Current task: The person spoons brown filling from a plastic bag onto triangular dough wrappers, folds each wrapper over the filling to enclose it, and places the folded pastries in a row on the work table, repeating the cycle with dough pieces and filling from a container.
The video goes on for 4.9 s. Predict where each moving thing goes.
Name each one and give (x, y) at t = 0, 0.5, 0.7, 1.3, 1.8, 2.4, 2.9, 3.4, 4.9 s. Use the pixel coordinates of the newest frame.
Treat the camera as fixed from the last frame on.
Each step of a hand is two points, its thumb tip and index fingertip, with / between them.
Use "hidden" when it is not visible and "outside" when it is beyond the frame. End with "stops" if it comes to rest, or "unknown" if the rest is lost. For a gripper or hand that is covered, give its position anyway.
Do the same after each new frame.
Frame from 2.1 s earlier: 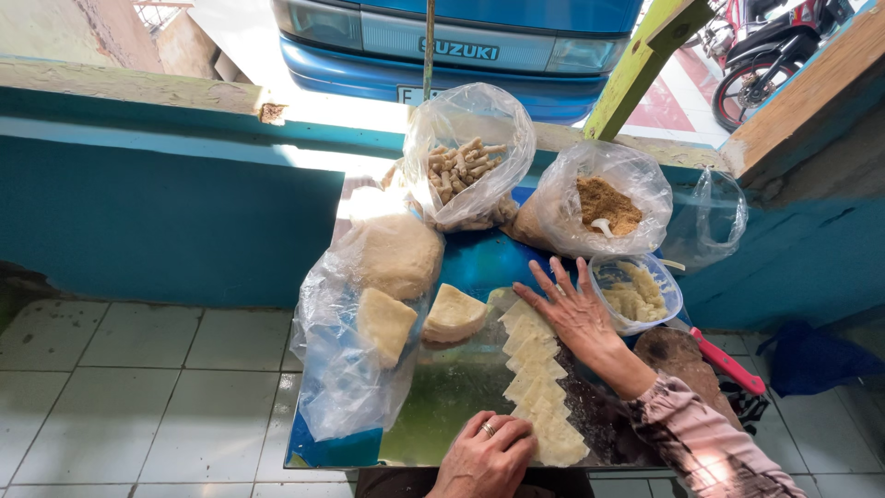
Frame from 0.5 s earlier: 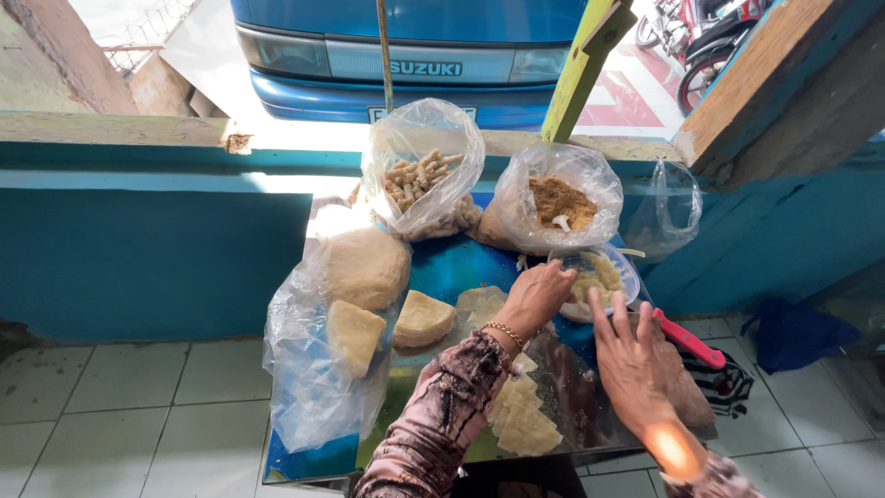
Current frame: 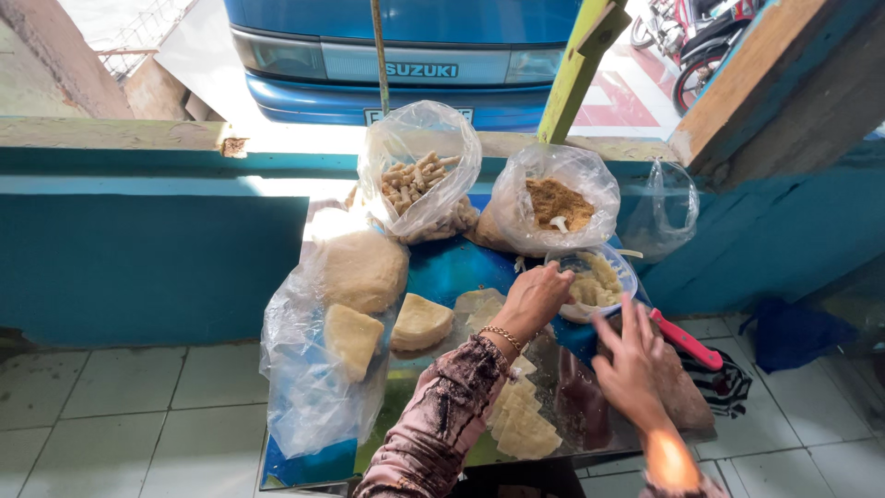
small white plastic spoon: (559, 223) (559, 223) (559, 223) (573, 216) (585, 210) (540, 405) (546, 423) (542, 427) (572, 219)
left hand: (580, 298)/(569, 279) (568, 291)/(565, 282) (557, 325)/(553, 300) (499, 434)/(497, 423) (495, 438)/(495, 431) (502, 449)/(507, 429) (525, 466)/(534, 430) (526, 471)/(532, 438) (509, 453)/(498, 447)
right hand: (598, 360)/(593, 311) (597, 313)/(584, 287) (560, 232)/(552, 218) (543, 191)/(541, 200) (603, 194)/(597, 196) (570, 390)/(559, 389) (573, 419)/(564, 410) (576, 421)/(565, 411) (552, 447)/(561, 438)

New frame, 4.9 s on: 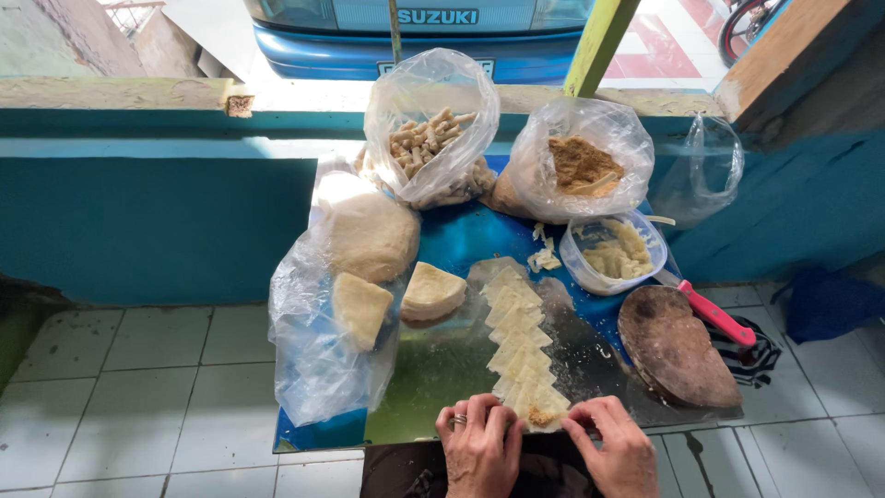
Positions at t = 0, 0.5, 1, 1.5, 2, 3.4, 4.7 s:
left hand: (520, 425)/(510, 420) (536, 430)/(533, 419) (532, 435)/(528, 423) (530, 409)/(526, 408) (530, 409)/(526, 410) (522, 391)/(519, 393) (441, 248)/(437, 247)
right hand: (565, 420)/(575, 412) (555, 429)/(562, 410) (553, 423)/(545, 408) (547, 407)/(545, 394) (541, 405)/(546, 396) (543, 398)/(542, 384) (588, 176)/(584, 180)

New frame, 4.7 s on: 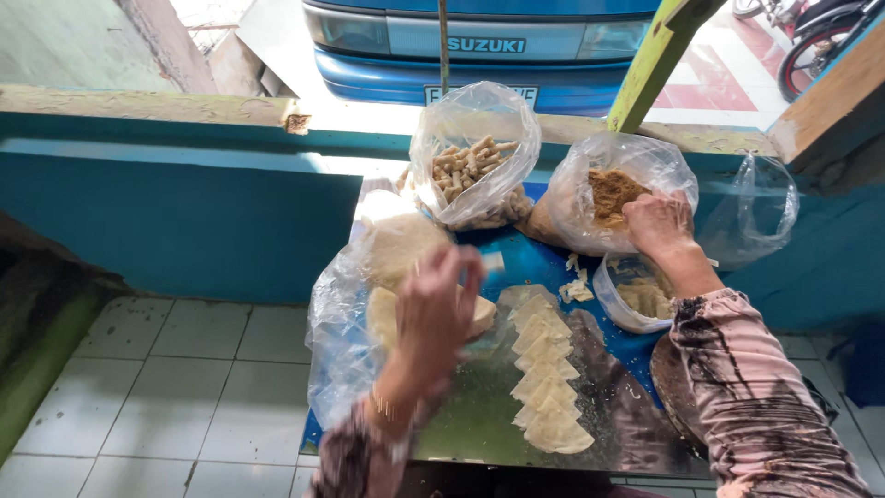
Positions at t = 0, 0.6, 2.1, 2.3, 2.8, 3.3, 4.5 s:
small white plastic spoon: hidden (619, 222) (574, 426) (583, 426) (659, 201) hidden (629, 207)
triangular dough wrapper: (559, 434) (559, 434) (577, 439) (575, 435) (565, 435) stops
left hand: (474, 273)/(471, 270) (533, 333)/(532, 310) (554, 462)/(569, 432) (550, 459)/(559, 433) (544, 466)/(543, 431) (528, 451)/(523, 436) (543, 450)/(547, 441)
right hand: (627, 210)/(622, 214) (624, 202)/(628, 208) (599, 418)/(596, 411) (609, 416)/(605, 409) (682, 193)/(673, 191) (606, 213)/(605, 183) (574, 466)/(574, 431)

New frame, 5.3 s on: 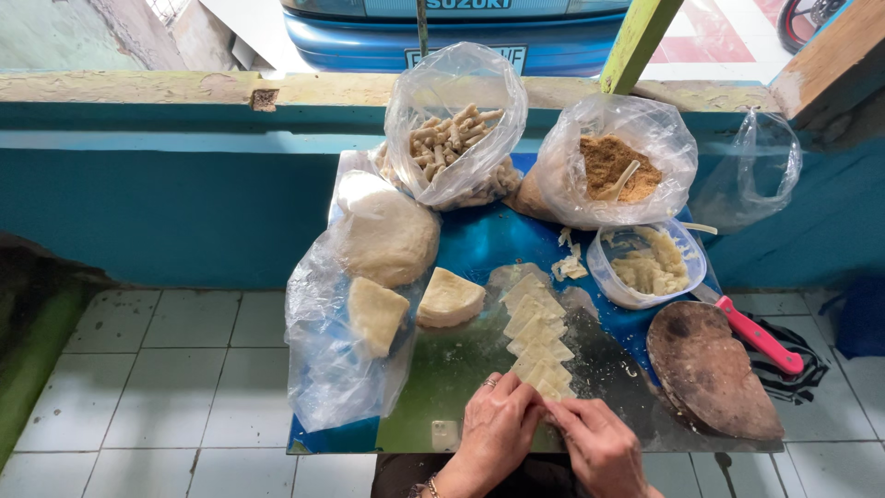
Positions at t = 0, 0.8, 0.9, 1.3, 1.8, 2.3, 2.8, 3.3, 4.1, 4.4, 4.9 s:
triangular dough wrapper: (546, 397) (548, 416) (545, 415) (548, 419) (554, 411) (556, 411) (553, 409) (544, 407) (544, 418) (543, 422) (543, 426)
left hand: (537, 410)/(531, 409) (541, 430)/(537, 429) (540, 428)/(535, 424) (547, 444)/(540, 435) (542, 427)/(536, 425) (545, 422)/(540, 420) (543, 412)/(538, 411) (532, 409)/(535, 396) (533, 407)/(534, 401) stops
right hand: (559, 423)/(552, 401) (557, 430)/(556, 423) (555, 428)/(555, 416) (557, 432)/(557, 423) (558, 436)/(562, 423) (558, 434)/(564, 419) (565, 426)/(567, 414) (559, 421)/(560, 409) (551, 431)/(550, 410) (548, 437)/(552, 412) (544, 476)/(546, 464)

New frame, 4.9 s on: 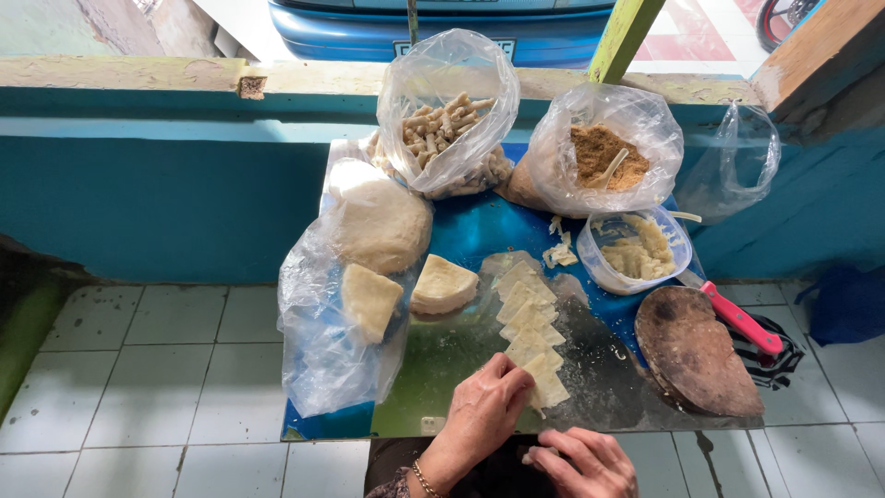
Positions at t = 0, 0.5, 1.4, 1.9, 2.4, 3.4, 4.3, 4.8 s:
small white plastic spoon: (614, 165) (614, 165) (607, 178) (607, 177) (629, 198) (557, 377) (611, 185) (611, 185)
left hand: (526, 391)/(527, 387) (527, 403)/(525, 385) (519, 414)/(521, 403) (520, 412)/(514, 404) (513, 403)/(513, 393) (530, 410)/(540, 388) (525, 414)/(528, 386) (513, 392)/(509, 385)
right hand: (537, 457)/(539, 444) (539, 402)/(534, 388) (597, 154)/(611, 150) (606, 153)/(612, 159) (640, 187)/(633, 197) (591, 373)/(591, 369) (611, 207)/(616, 182) (561, 395)/(567, 390)

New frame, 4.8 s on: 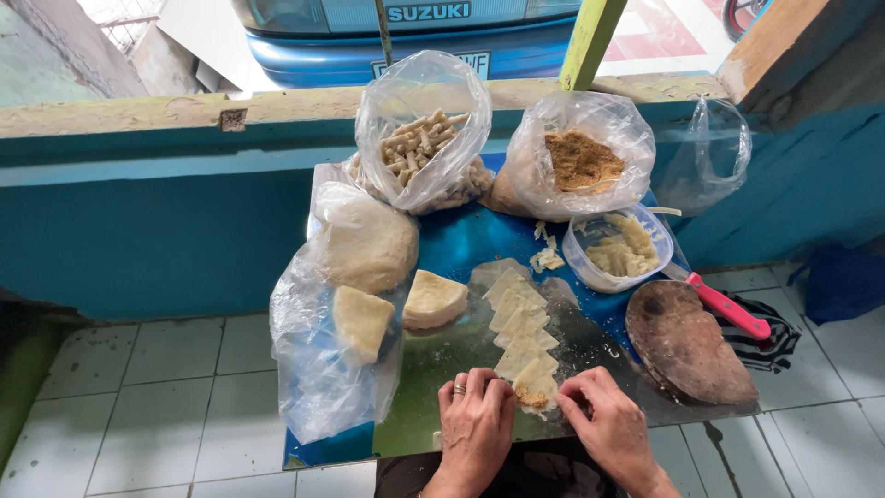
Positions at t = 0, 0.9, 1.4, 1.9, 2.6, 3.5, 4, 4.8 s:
left hand: (511, 400)/(506, 393) (520, 400)/(521, 390) (516, 405)/(527, 399) (530, 421)/(531, 419) (528, 424)/(533, 415) (529, 410)/(532, 405) (523, 407)/(532, 398) (531, 404)/(530, 397)
right hand: (560, 399)/(565, 393) (556, 407)/(557, 392) (540, 418)/(542, 388) (548, 424)/(547, 415) (546, 416)/(549, 409) (543, 417)/(550, 399) (545, 411)/(548, 393) (549, 416)/(553, 390)

